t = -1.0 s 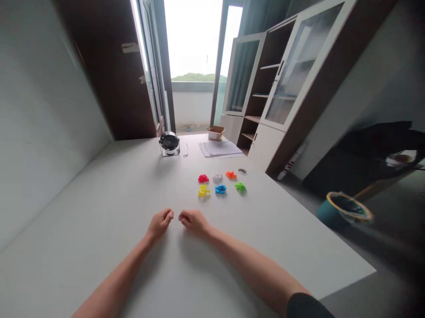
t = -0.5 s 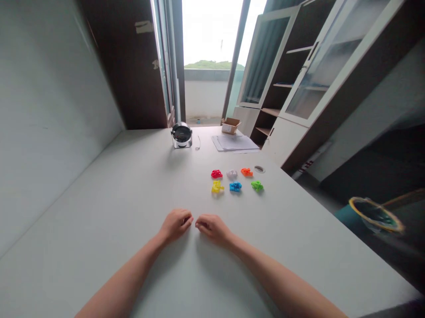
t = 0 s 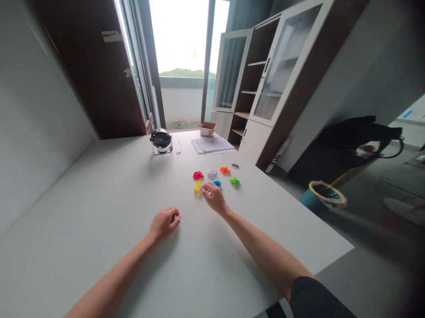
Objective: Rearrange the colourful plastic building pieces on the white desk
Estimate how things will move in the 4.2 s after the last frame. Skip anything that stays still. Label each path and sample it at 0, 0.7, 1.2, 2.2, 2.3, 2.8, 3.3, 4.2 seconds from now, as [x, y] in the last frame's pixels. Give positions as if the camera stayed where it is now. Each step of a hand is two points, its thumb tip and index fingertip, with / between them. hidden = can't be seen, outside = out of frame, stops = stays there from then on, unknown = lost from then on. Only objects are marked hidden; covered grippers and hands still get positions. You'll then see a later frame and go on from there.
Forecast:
red plastic building pieces: [198, 175] [199, 172] [177, 180] [110, 204] [110, 205] [107, 203] [101, 206] [81, 214]
yellow plastic building pieces: [198, 188] [204, 184] [198, 188] [123, 210] [123, 210] [119, 211] [119, 214] [111, 220]
blue plastic building pieces: [217, 184] [217, 184] [205, 189] [144, 207] [144, 207] [144, 207] [144, 207] [144, 211]
green plastic building pieces: [234, 182] [234, 182] [234, 182] [234, 182] [234, 182] [234, 182] [234, 182] [155, 202]
orange plastic building pieces: [225, 170] [223, 170] [202, 177] [144, 194] stops
clear plastic building pieces: [212, 173] [212, 173] [198, 177] [196, 175] [196, 175] [168, 175] [132, 191] hidden
left hand: [179, 217]/[178, 219] [212, 192]/[206, 172] [206, 195]/[201, 176] [130, 210]/[124, 200] [129, 210]/[124, 201] [126, 210]/[127, 202] [127, 212]/[127, 210] [153, 223]/[159, 210]
right hand: [203, 189]/[201, 192] [221, 171]/[221, 167] [204, 175]/[200, 175] unknown

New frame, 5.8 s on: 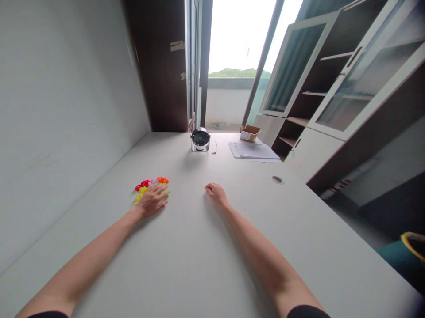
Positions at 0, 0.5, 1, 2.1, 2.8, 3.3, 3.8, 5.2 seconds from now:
left hand: [166, 201]/[171, 193] [171, 194]/[175, 190] [189, 200]/[192, 192] [197, 210]/[198, 194] stops
right hand: [208, 189]/[205, 190] [207, 190]/[205, 192] [206, 204]/[204, 195] [205, 210]/[204, 196] [211, 211]/[207, 199] stops

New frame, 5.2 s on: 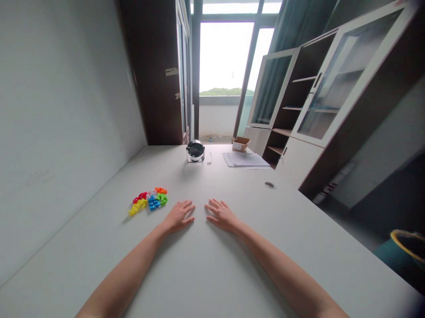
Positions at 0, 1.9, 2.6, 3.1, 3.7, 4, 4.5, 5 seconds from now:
red plastic building pieces: [140, 197] [140, 197] [140, 197] [174, 199] [166, 199] stops
yellow plastic building pieces: [137, 207] [137, 207] [149, 205] [169, 207] [160, 210] stops
blue plastic building pieces: [153, 202] [158, 210] [168, 212] [174, 214] [169, 213] stops
green plastic building pieces: [163, 200] [172, 200] [185, 207] [187, 208] [190, 205] [193, 205] hidden hidden
orange plastic building pieces: [161, 191] [175, 191] [188, 194] [187, 195] [188, 195] [202, 193] [215, 192] [214, 191]
clear plastic building pieces: [151, 193] [151, 193] [151, 193] [181, 201] hidden hidden hidden hidden
left hand: [194, 219]/[196, 207] [175, 198]/[175, 190] [149, 200]/[149, 195] [175, 206]/[176, 197] [189, 210]/[189, 200] [195, 209]/[196, 201] [195, 208]/[196, 205] [196, 207]/[196, 205]

